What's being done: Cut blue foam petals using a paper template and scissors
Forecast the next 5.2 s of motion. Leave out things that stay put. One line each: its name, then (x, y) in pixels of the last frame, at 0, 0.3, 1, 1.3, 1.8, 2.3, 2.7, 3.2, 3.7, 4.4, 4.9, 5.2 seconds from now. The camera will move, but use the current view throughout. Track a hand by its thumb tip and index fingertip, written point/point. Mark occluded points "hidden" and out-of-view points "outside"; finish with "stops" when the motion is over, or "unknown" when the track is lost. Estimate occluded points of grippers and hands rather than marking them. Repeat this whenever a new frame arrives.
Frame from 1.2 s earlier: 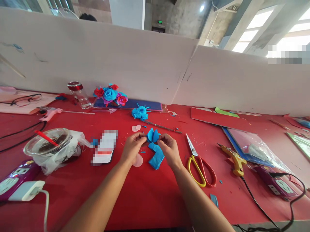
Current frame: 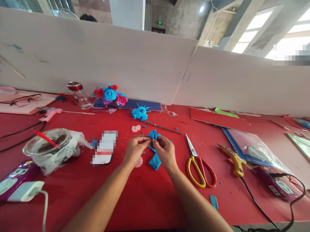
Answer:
left hand: (152, 140)/(153, 138) (151, 140)/(153, 139) (150, 140)/(151, 140) (149, 140)/(151, 142) (149, 137)/(148, 138) (152, 139)/(151, 136) (152, 139)/(151, 136) (149, 139)/(149, 136) (153, 142)/(153, 139) (152, 141)/(152, 139) (149, 138)/(148, 136) (149, 138)/(147, 135)
right hand: (153, 140)/(152, 140) (154, 140)/(152, 140) (152, 141)/(151, 144) (153, 141)/(151, 143) (155, 139)/(153, 141) (153, 142)/(150, 142) (153, 143)/(152, 141) (157, 139)/(155, 139) (155, 142)/(153, 143) (156, 141)/(152, 143) (160, 138)/(157, 139) (164, 136)/(162, 137)

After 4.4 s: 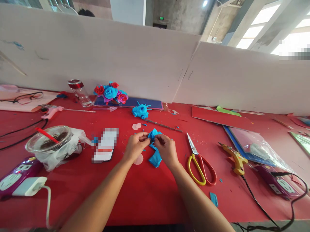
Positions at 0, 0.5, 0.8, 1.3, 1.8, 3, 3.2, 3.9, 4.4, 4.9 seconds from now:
folded blue foam sheet: (155, 157) (155, 157) (155, 157) (155, 157) (155, 157) (155, 157) (155, 157) (160, 147) (163, 136) (166, 132)
stack of blue foam petals: (154, 135) (152, 134) (153, 133) (150, 133) (151, 136) (128, 129) stops
large pink paper petal template: (139, 159) (139, 159) (139, 159) (139, 159) (139, 159) (139, 159) (139, 159) (140, 141) (140, 152) (140, 152)
left hand: (152, 139)/(153, 136) (149, 136)/(148, 133) (149, 136)/(147, 132) (148, 134)/(147, 132) (149, 136)/(148, 135) (126, 130)/(125, 124) (137, 143)/(135, 143) (138, 140)/(142, 132) (134, 136)/(136, 136) (138, 124)/(136, 124)
right hand: (156, 139)/(153, 140) (160, 136)/(158, 136) (165, 134)/(162, 134) (159, 135)/(159, 135) (157, 136)/(156, 138) (162, 140)/(158, 138) (163, 143)/(159, 140) (162, 147)/(167, 142) (168, 137)/(169, 133) (168, 135)/(170, 131)

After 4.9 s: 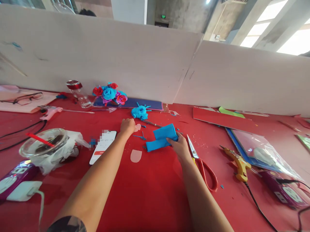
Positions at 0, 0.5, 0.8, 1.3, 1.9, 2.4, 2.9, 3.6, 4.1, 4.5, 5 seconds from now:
folded blue foam sheet: (163, 137) (169, 137) (167, 139) (169, 137) (168, 138) (165, 138) (162, 141) stops
medium pink paper petal template: (136, 128) (133, 121) (136, 135) (136, 131) (148, 138) (149, 136) (148, 135) (150, 136) (152, 136) stops
small pink paper petal template: (139, 126) (137, 122) (140, 134) (139, 136) hidden hidden hidden hidden hidden hidden hidden
left hand: (137, 126)/(135, 126) (130, 119)/(132, 115) (133, 133)/(134, 130) (134, 129)/(133, 129) (148, 136)/(144, 134) (148, 134)/(147, 130) (150, 135)/(148, 131) (151, 138)/(148, 128) (155, 142)/(151, 131) (150, 137)/(152, 132) (150, 138)/(152, 131)
right hand: (167, 137)/(169, 134) (169, 135)/(171, 132) (167, 135)/(170, 132) (169, 134)/(172, 132) (168, 133)/(170, 130) (154, 140)/(155, 142) (153, 140)/(154, 139) (155, 139)/(156, 137) (157, 138)/(158, 138) stops

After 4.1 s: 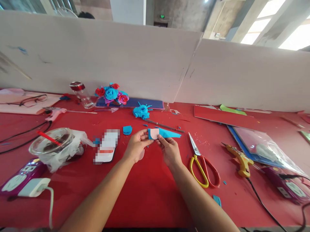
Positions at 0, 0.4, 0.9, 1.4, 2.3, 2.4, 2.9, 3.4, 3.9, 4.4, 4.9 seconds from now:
scissors with yellow and red handles: (200, 160) (200, 160) (200, 160) (200, 160) (200, 160) (200, 160) (200, 160) (200, 160) (200, 160) (199, 161) (194, 182)
folded blue foam sheet: (165, 133) (166, 134) (165, 134) (165, 134) (169, 134) (168, 134) (166, 135) (169, 133) (170, 132) (160, 139) (159, 139)
medium pink paper petal template: (155, 133) (156, 133) (156, 133) (155, 133) (154, 134) (153, 134) (152, 134) (152, 135) (152, 135) (147, 140) (145, 139)
left hand: (157, 140)/(153, 129) (153, 135)/(154, 131) (153, 136)/(154, 129) (153, 139)/(155, 130) (157, 136)/(157, 132) (154, 134)/(156, 132) (154, 135)/(154, 133) (152, 136)/(154, 133) (153, 137)/(154, 134) (149, 139)/(148, 137) (147, 139)/(146, 134)
right hand: (159, 136)/(160, 136) (160, 136)/(162, 135) (159, 136)/(161, 137) (158, 136)/(161, 137) (159, 137)/(160, 137) (158, 137)/(159, 137) (157, 137)/(159, 135) (157, 139)/(160, 135) (156, 138)/(158, 137) (201, 171)/(198, 160) (205, 191)/(186, 175)

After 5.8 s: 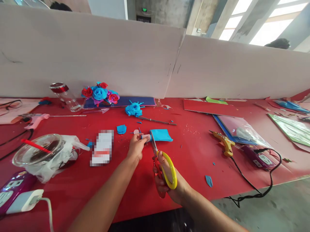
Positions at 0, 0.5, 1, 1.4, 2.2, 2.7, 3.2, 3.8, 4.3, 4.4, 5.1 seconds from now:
scissors with yellow and red handles: (160, 160) (159, 161) (172, 135) (166, 130) (162, 138) (160, 140) (168, 133) (169, 134) (156, 142) stops
folded blue foam sheet: (160, 135) (160, 134) (157, 130) stops
medium pink paper petal template: (146, 137) (146, 137) (145, 131) (149, 136) (138, 131) (138, 132) (144, 134) (151, 136) (135, 127) stops
left hand: (150, 136)/(143, 134) (150, 136)/(144, 135) (147, 129)/(141, 122) (154, 137)/(149, 128) (141, 132)/(139, 130) (142, 133)/(140, 132) (146, 134)/(145, 132) (154, 135)/(153, 136) (138, 127)/(135, 127) stops
right hand: (159, 152)/(157, 164) (158, 154)/(155, 166) (165, 135)/(163, 131) (155, 136)/(160, 128) (156, 148)/(157, 132) (155, 149)/(155, 135) (160, 138)/(161, 132) (158, 136)/(163, 130) (153, 151)/(154, 138) (152, 151)/(154, 139) (151, 152)/(153, 142)

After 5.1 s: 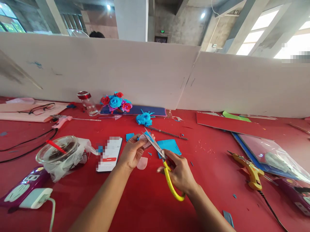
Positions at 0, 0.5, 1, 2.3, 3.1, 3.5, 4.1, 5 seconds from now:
scissors with yellow and red handles: (165, 161) (165, 162) (167, 162) (172, 153) (172, 153) (169, 157) (168, 159) (168, 161)
medium pink paper petal template: (145, 140) (143, 141) (143, 146) (156, 159) (149, 140) (148, 143) (146, 145) (144, 145)
left hand: (148, 139)/(144, 139) (145, 140)/(142, 138) (145, 145)/(142, 143) (159, 163)/(159, 159) (151, 140)/(150, 139) (152, 144)/(150, 143) (148, 144)/(147, 146) (146, 144)/(145, 147)
right hand: (157, 168)/(160, 157) (157, 169)/(160, 159) (163, 169)/(164, 157) (160, 163)/(166, 150) (165, 162)/(169, 148) (161, 164)/(165, 151) (162, 165)/(164, 154) (164, 164)/(165, 156)

